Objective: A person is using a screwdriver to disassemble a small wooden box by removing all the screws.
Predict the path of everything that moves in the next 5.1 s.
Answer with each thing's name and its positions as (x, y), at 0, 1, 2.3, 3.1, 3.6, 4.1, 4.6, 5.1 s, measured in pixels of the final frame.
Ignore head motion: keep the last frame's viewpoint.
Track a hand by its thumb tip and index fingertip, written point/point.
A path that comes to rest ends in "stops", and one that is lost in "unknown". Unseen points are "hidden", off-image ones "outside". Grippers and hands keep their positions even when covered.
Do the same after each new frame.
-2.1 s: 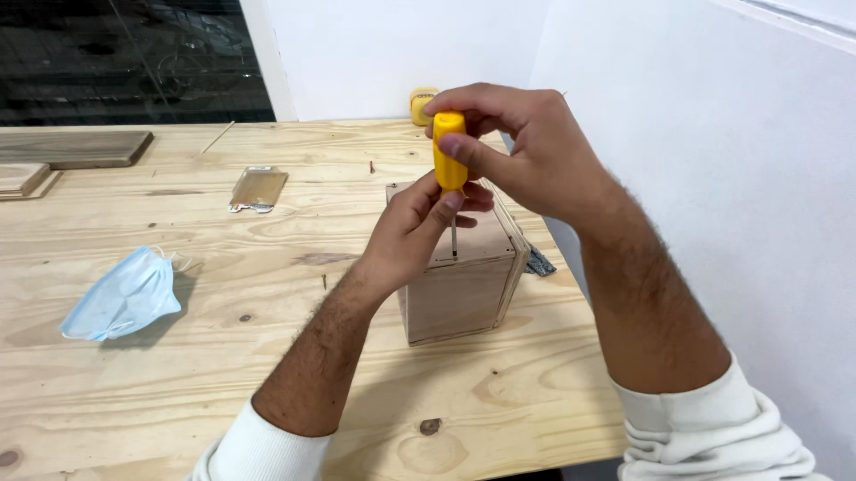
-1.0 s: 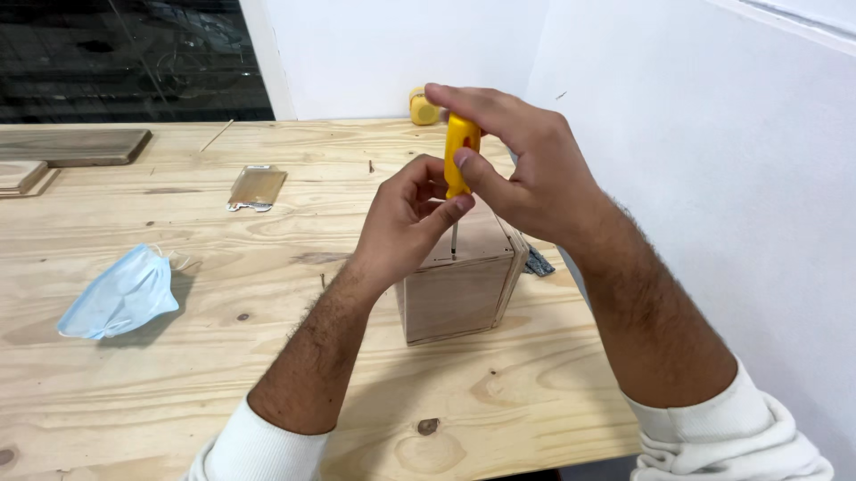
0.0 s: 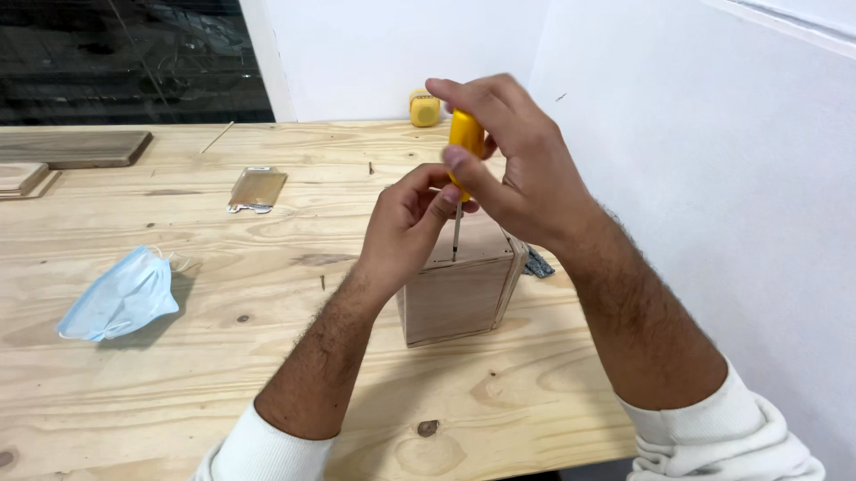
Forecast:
yellow-handled screwdriver: (461, 182) (476, 167) (550, 170) (529, 175) (533, 175) (520, 178) (518, 189) (516, 173)
small metal screw: (453, 255) (460, 253) (330, 281) stops
left hand: (459, 188)/(469, 180) (465, 257)/(460, 256) (432, 296)/(404, 305) (419, 289)/(407, 292) (419, 290)/(404, 297) (418, 289)/(411, 289) (418, 288)/(397, 299) (384, 260)/(359, 257)
right hand: (451, 147)/(428, 87) (485, 155)/(472, 65) (560, 120)/(580, 87) (536, 132)/(537, 103) (544, 131)/(549, 108) (541, 109)/(510, 118) (511, 99)/(527, 151) (503, 124)/(517, 130)

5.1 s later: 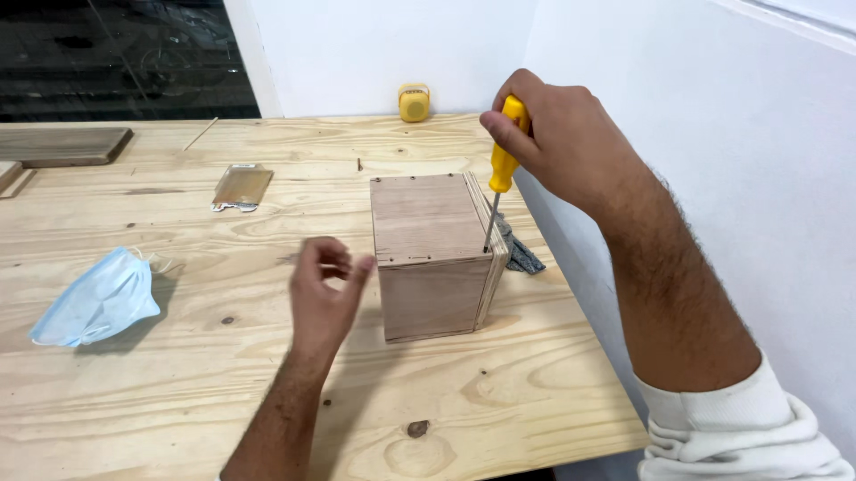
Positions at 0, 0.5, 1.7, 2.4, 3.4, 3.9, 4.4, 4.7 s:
left hand: (370, 257)/(345, 254) (488, 223)/(505, 228) (521, 186)/(520, 167) (507, 178)/(528, 175) (514, 182)/(514, 179) (522, 177)/(524, 178) (502, 181)/(530, 174) (519, 186)/(518, 177)
right hand: (489, 117)/(504, 123) (500, 127)/(481, 109) (503, 128)/(516, 107) (503, 136)/(490, 98) (476, 127)/(516, 103) (507, 121)/(492, 89) (519, 133)/(499, 85) (486, 128)/(505, 88)

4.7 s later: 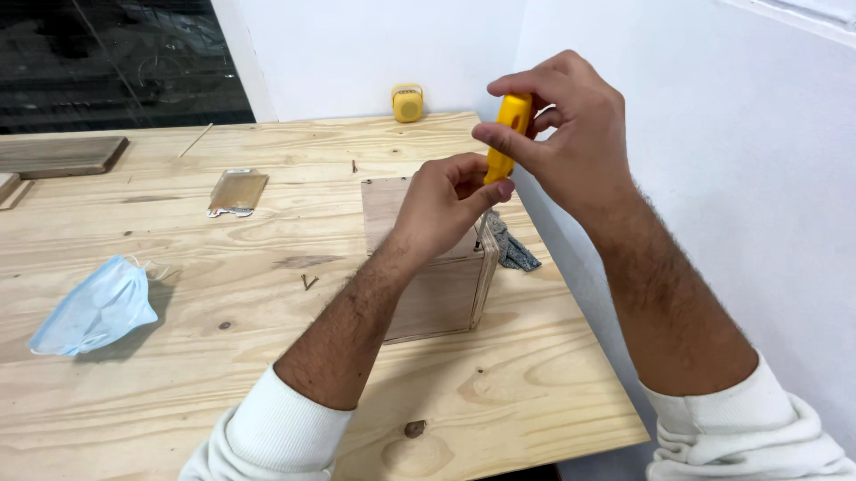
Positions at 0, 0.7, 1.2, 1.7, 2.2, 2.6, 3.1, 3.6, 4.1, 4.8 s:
yellow-handled screwdriver: (499, 163) (492, 164) (498, 165) (492, 163) (493, 157) (497, 162) (495, 160) (491, 163) (496, 162) (593, 128)
small metal screw: (475, 250) (475, 249) (473, 249) (474, 247) (473, 246) (474, 248) (475, 247) (475, 245) (477, 247) (462, 212)
left hand: (512, 185)/(511, 177) (504, 183)/(509, 177) (487, 174)/(502, 172) (510, 187)/(475, 182) (502, 174)/(495, 161) (509, 181)/(487, 177) (503, 181)/(478, 171) (512, 186)/(488, 173) (511, 193)/(496, 167) (464, 205)/(456, 216)
right hand: (475, 129)/(493, 88) (481, 131)/(481, 83) (478, 135)/(484, 79) (472, 140)/(479, 86) (478, 124)/(487, 74) (477, 128)/(487, 78) (470, 135)/(486, 66) (466, 139)/(487, 72) (466, 149)/(490, 59) (612, 80)/(635, 4)

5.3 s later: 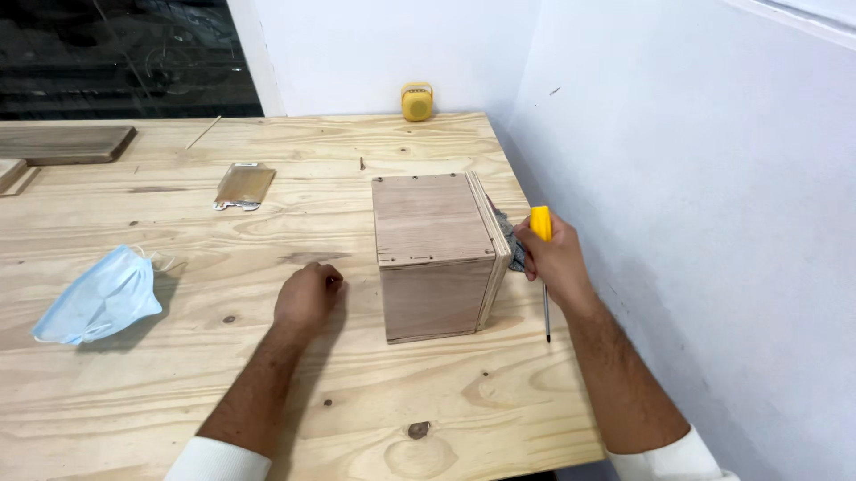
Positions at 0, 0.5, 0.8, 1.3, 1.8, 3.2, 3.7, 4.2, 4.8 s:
yellow-handled screwdriver: (543, 263) (524, 279) (518, 284) (515, 287) (510, 300) (525, 273) (507, 295) (583, 222) (526, 167)
small wooden box: (439, 257) (439, 257) (439, 257) (439, 257) (439, 257) (418, 266) (427, 263) stops
small metal screw: (334, 281) (321, 275) hidden hidden hidden (303, 274) stops
left hand: (335, 283)/(337, 279) (320, 282)/(323, 268) (341, 285)/(332, 269) (325, 286)/(319, 282) (314, 279)/(316, 268) (354, 297)/(335, 284) (352, 239)/(369, 227) (412, 285)/(386, 246) (416, 282)/(384, 251)
right hand: (518, 228)/(519, 228) (501, 241)/(503, 246) (496, 249)/(497, 255) (493, 254)/(494, 260) (485, 241)/(478, 244) (488, 250)/(495, 228) (468, 316)/(480, 297) (644, 178)/(587, 184) (568, 110)/(524, 123)

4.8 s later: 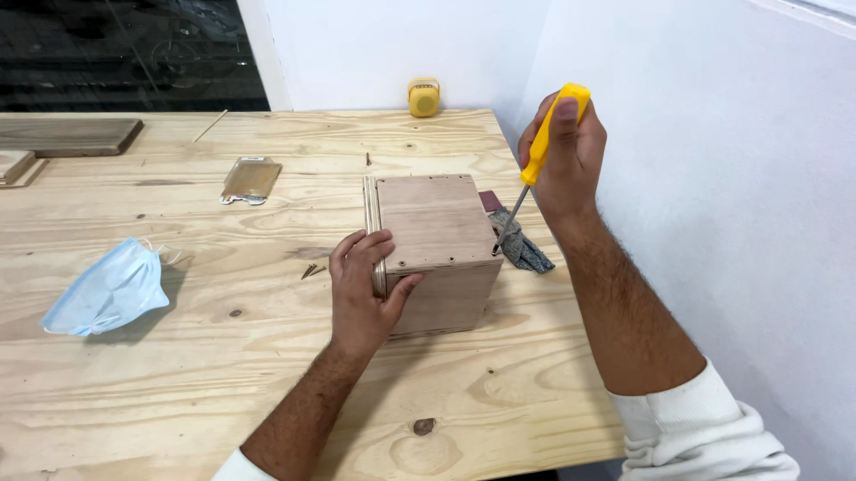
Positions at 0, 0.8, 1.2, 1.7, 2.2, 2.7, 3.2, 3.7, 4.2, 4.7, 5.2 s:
yellow-handled screwdriver: (536, 163) (505, 163) (514, 164) (514, 160) (513, 157) (512, 154) (510, 151) (512, 151) (509, 152) (510, 153) (552, 143)
small metal screw: (494, 255) (494, 253) (493, 252) (493, 250) (494, 248) (494, 249) (495, 246) (496, 246) (495, 245) (496, 245) (494, 237)
left hand: (423, 278)/(391, 246) (501, 191)/(523, 182) (514, 174)/(522, 175) (532, 177)/(487, 182) (532, 177)/(497, 177) (525, 172)/(505, 168) (511, 159)/(530, 157) (514, 166)/(515, 159) (522, 173)/(503, 164) (529, 182)/(514, 166) (495, 250)/(488, 247)
right hand: (581, 106)/(534, 119) (507, 128)/(507, 85) (509, 129)/(509, 87) (492, 129)/(508, 78) (490, 124)/(511, 77) (500, 124)/(512, 70) (515, 107)/(519, 66) (533, 101)/(512, 69) (520, 106)/(514, 69) (500, 123)/(513, 67) (550, 102)/(582, 51)

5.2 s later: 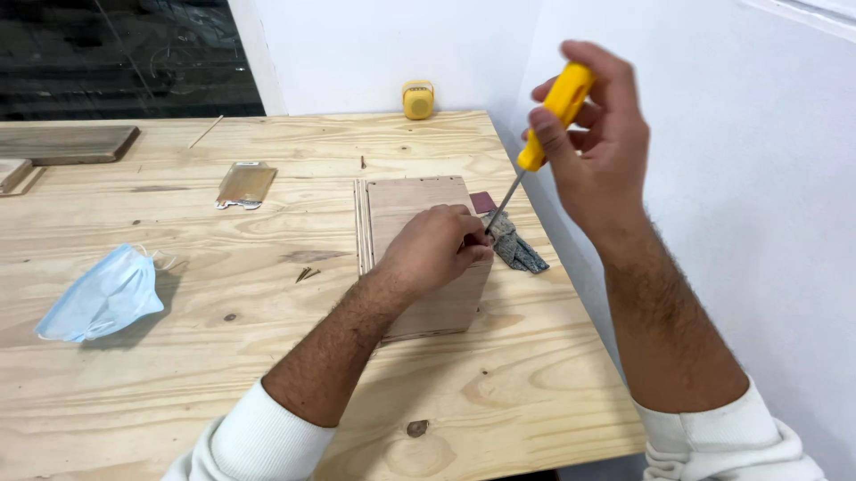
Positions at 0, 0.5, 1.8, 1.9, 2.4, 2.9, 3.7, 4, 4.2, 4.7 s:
yellow-handled screwdriver: (538, 147) (579, 148) (473, 174) (472, 174) (454, 174) (454, 182) (463, 191) (460, 179) (455, 185) (453, 176)
small metal screw: (486, 240) (418, 183) hidden hidden hidden (297, 273) stops
left hand: (488, 253)/(481, 250) (422, 186)/(420, 184) (403, 214)/(409, 207) (420, 205)/(429, 197) (457, 187)/(483, 188) (466, 201)/(477, 207) (458, 199)/(487, 199) (462, 196)/(478, 196) (461, 199)/(474, 204) (452, 189)/(471, 200)
right hand: (534, 106)/(565, 56) (616, 95)/(652, 56) (475, 137)/(492, 88) (472, 138)/(487, 91) (458, 144)/(444, 110) (458, 72)/(450, 132) (468, 51)/(495, 134) (472, 47)/(476, 134) (430, 66)/(476, 133) (437, 64)/(450, 131)

